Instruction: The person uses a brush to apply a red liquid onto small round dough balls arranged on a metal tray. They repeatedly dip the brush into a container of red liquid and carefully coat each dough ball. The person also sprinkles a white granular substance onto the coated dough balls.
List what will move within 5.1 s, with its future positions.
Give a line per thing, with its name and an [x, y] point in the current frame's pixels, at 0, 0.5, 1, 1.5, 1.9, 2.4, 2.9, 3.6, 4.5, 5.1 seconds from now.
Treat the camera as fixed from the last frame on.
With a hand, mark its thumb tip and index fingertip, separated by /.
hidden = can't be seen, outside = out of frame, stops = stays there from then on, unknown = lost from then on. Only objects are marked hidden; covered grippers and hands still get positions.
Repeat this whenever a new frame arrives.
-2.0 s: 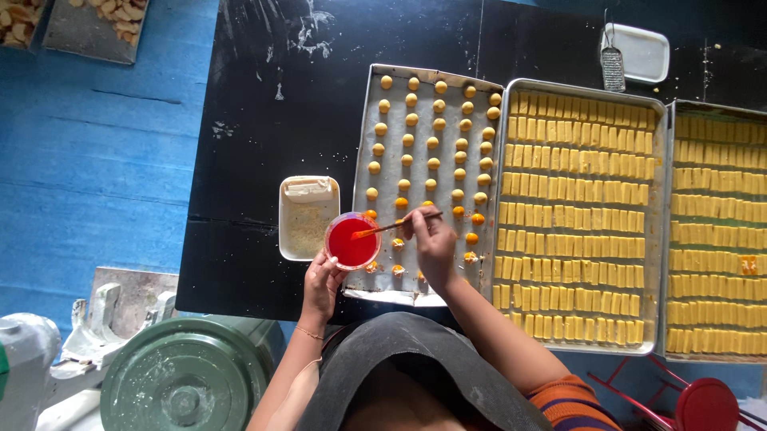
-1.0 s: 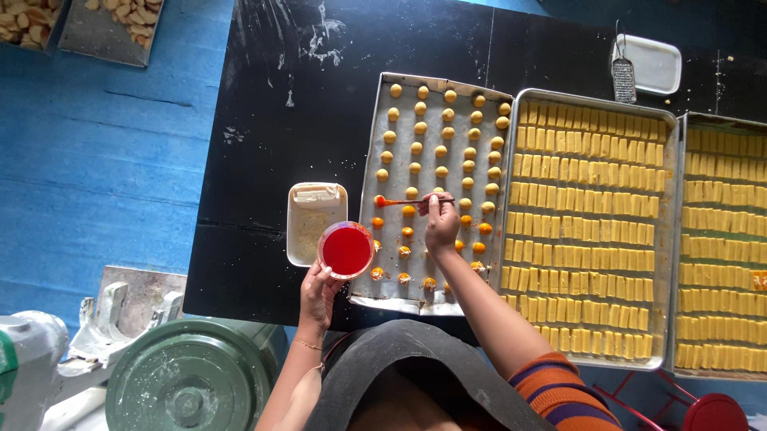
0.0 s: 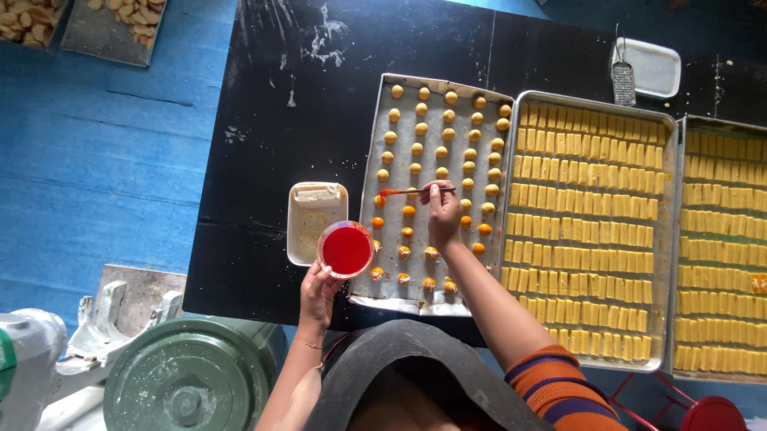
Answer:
small round plastic cup of red liquid: [346, 249] [346, 248] [346, 248] [346, 249] [347, 249] [347, 249] [346, 248] [346, 248] [343, 255] [237, 264]
thin wooden-handled brush: [418, 190] [409, 198] [396, 218] [420, 210] [423, 211] [396, 220] [391, 209] [394, 217] [304, 260] [248, 287]
left hand: [330, 265]/[330, 247] [331, 264]/[330, 247] [330, 264]/[329, 246] [331, 265]/[330, 247] [331, 264]/[330, 246] [331, 264]/[329, 247] [331, 263]/[330, 246] [331, 264]/[330, 246] [325, 271]/[327, 253] [223, 287]/[225, 274]
right hand: [437, 184]/[425, 189] [417, 194]/[410, 200] [394, 222]/[391, 221] [437, 211]/[427, 213] [438, 209]/[428, 212] [398, 227]/[394, 223] [389, 217]/[387, 213] [391, 223]/[387, 220] [397, 263]/[389, 261] [329, 237]/[327, 241]

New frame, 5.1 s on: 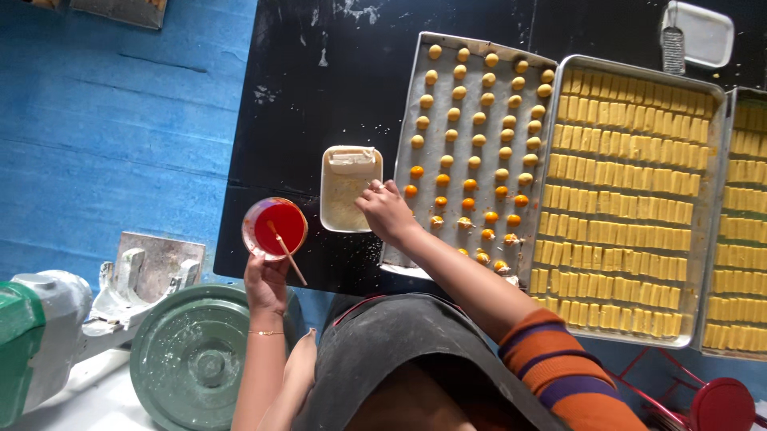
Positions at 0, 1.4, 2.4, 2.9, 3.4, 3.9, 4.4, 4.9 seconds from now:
small round plastic cup of red liquid: [276, 229] [296, 193] stops
thin wooden-handled brush: [286, 253] [305, 218] stops
left hand: [262, 251]/[263, 239] [284, 211]/[286, 200] stops
right hand: [365, 204]/[363, 209] [419, 188]/[416, 187] [450, 205]/[449, 203] [451, 195]/[447, 196] [424, 193]/[424, 191] [421, 187]/[413, 184] [386, 191]/[379, 198] [362, 199]/[362, 204]

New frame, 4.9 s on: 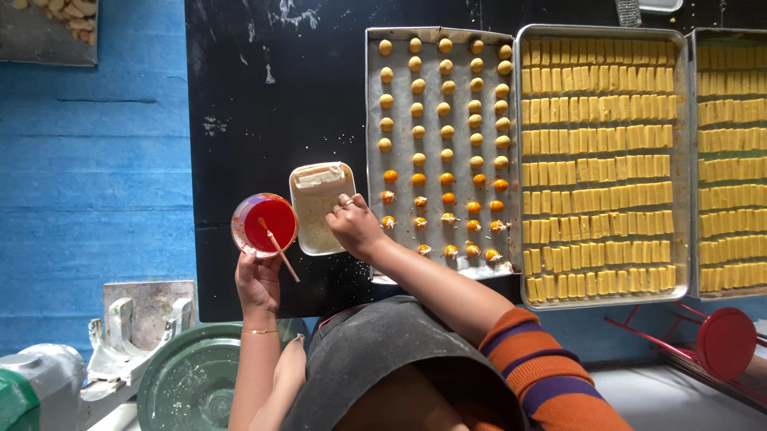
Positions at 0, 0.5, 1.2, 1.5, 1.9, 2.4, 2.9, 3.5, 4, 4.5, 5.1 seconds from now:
left hand: [255, 247]/[255, 237] [262, 237]/[263, 227] [262, 235]/[265, 224] [260, 240]/[262, 228] [265, 237]/[266, 225] [263, 241]/[264, 228] [263, 239]/[264, 227] [258, 244]/[259, 232] [251, 253]/[253, 239] [253, 241]/[255, 230] [250, 238]/[252, 229]
right hand: [336, 217]/[336, 223] [347, 222]/[345, 220] [452, 199]/[454, 198] [457, 200]/[458, 199] [482, 209]/[484, 206] [487, 209]/[489, 206] [499, 204]/[502, 202] [419, 201]/[418, 201] [332, 229]/[333, 234] [360, 207]/[356, 208] [392, 175]/[389, 175]

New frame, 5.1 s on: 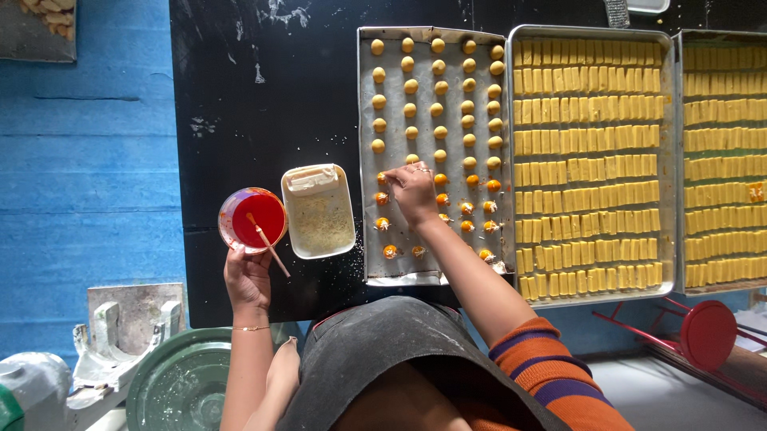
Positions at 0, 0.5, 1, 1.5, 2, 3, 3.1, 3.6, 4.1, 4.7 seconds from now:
small round plastic cup of red liquid: [253, 219] [257, 220] [254, 223] [255, 223] [255, 223] [255, 223] [254, 222] [255, 223] [245, 222] [246, 237]
thin wooden-handled brush: [267, 244] [273, 244] [269, 246] [270, 246] [269, 246] [270, 246] [269, 246] [270, 246] [261, 246] [264, 261]
left hand: [243, 243]/[245, 233] [248, 242]/[250, 232] [244, 245]/[246, 235] [245, 245]/[247, 234] [243, 245]/[246, 234] [244, 245]/[246, 233] [243, 245]/[245, 233] [244, 245]/[246, 233] [235, 246]/[236, 234] [236, 263]/[235, 249]
right hand: [386, 176]/[384, 177] [413, 172]/[415, 169] [411, 177]/[408, 179] [445, 179]/[445, 178] [444, 183]/[446, 182] [475, 179]/[475, 177] [477, 177]/[478, 175] [476, 182]/[481, 174] [351, 223]/[346, 227] [316, 227]/[311, 233]

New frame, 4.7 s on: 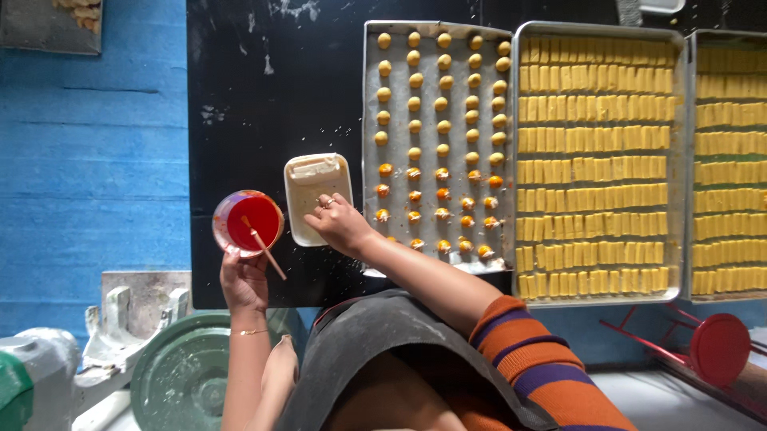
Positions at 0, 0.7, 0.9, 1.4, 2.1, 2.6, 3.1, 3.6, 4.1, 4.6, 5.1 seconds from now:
small round plastic cup of red liquid: [248, 223] [290, 226] [290, 229] [288, 229] [272, 242] [319, 228] [369, 215] stops
thin wooden-handled brush: [264, 247] [305, 251] [306, 252] [304, 253] [291, 265] [333, 251] [419, 215] [462, 176] [458, 166] [457, 156] [467, 164]
left hand: [237, 248]/[237, 234] [281, 249]/[281, 234] [282, 251]/[282, 235] [279, 251]/[278, 235] [263, 268]/[260, 251] [309, 255]/[306, 237] [354, 231]/[346, 210] [351, 228]/[346, 208] stops
right hand: [316, 218]/[312, 223] [503, 184]/[507, 179] [502, 186]/[504, 183] [500, 182]/[502, 183] [339, 206]/[330, 208] [357, 286]/[340, 276] [429, 214]/[419, 215] [486, 175]/[473, 179] [476, 164]/[468, 166] [475, 150]/[466, 156] [485, 159]/[477, 165]

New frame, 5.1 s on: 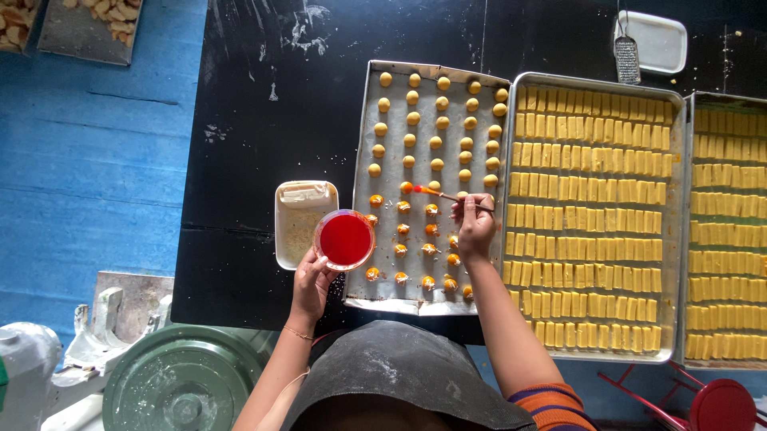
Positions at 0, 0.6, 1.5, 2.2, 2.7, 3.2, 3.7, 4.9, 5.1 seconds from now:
thin wooden-handled brush: [453, 199] [427, 197] [434, 206] [448, 199] [435, 173] [414, 167] [443, 167] [478, 198] [487, 198]
right hand: [471, 196]/[463, 201] [423, 193]/[424, 201] [438, 209]/[435, 210] [464, 195]/[456, 200] [444, 161]/[440, 170] [410, 159]/[414, 162] [444, 159]/[442, 166] [499, 193]/[489, 198] [508, 195]/[496, 198]

